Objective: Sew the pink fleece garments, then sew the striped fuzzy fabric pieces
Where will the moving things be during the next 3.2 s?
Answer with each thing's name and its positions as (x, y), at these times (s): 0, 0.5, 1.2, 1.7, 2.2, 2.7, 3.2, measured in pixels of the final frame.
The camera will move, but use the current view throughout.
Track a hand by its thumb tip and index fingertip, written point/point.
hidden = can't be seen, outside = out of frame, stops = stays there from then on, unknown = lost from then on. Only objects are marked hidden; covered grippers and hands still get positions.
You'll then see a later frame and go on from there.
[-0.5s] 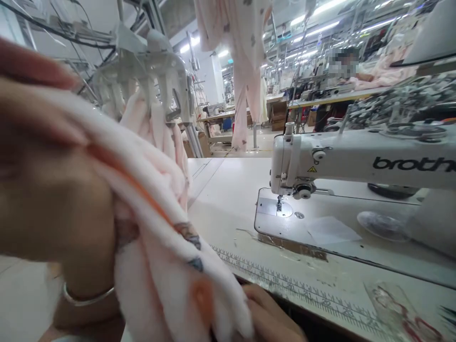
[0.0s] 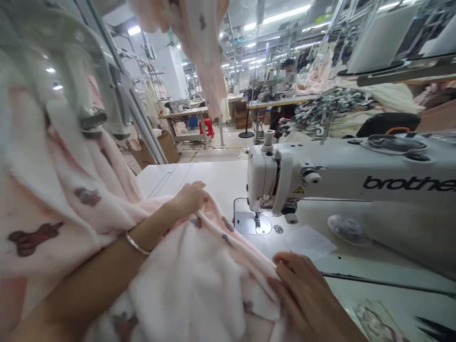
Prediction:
pink fleece garment with bear print: (167, 252) (172, 245) (173, 243) (173, 245) (178, 245) (173, 248) (165, 250)
left hand: (204, 200)/(208, 206) (259, 302)/(256, 300) (264, 284)/(257, 267) (268, 285)/(263, 271) (282, 288)/(269, 287) (275, 285)/(272, 285) (273, 280)/(268, 280)
right hand: (274, 276)/(272, 282) outside (290, 283)/(293, 283) (288, 284)/(293, 287) (290, 295)/(294, 286) (297, 303)/(300, 303) (287, 280)/(296, 286)

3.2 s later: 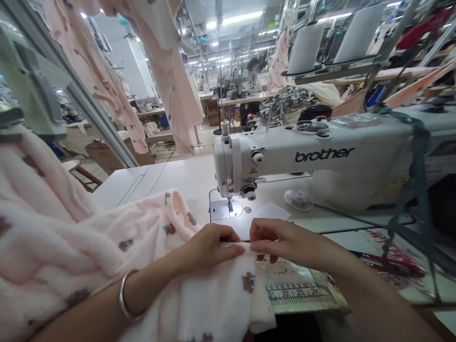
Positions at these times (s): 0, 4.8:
pink fleece garment with bear print: (139, 247) (138, 235)
left hand: (242, 249)/(239, 252) (224, 198)/(220, 198)

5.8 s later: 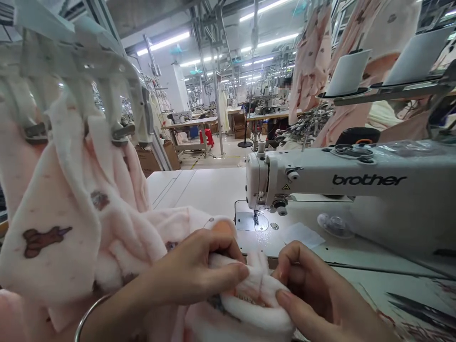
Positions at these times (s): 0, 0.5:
left hand: (242, 271)/(237, 276) (250, 263)/(248, 261)
right hand: (274, 283)/(283, 286) (271, 272)/(266, 278)

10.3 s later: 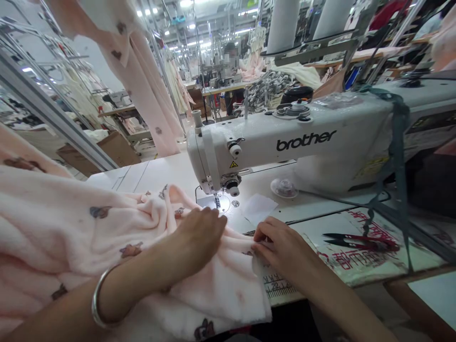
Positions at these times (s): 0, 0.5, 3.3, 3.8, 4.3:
pink fleece garment with bear print: (128, 242) (135, 239) (128, 234) stops
left hand: (219, 235)/(219, 235) (243, 244)/(240, 234) (212, 201)/(213, 204) (215, 199)/(212, 200) (216, 198)/(211, 201)
right hand: (260, 244)/(260, 247) (253, 238)/(258, 239) unknown

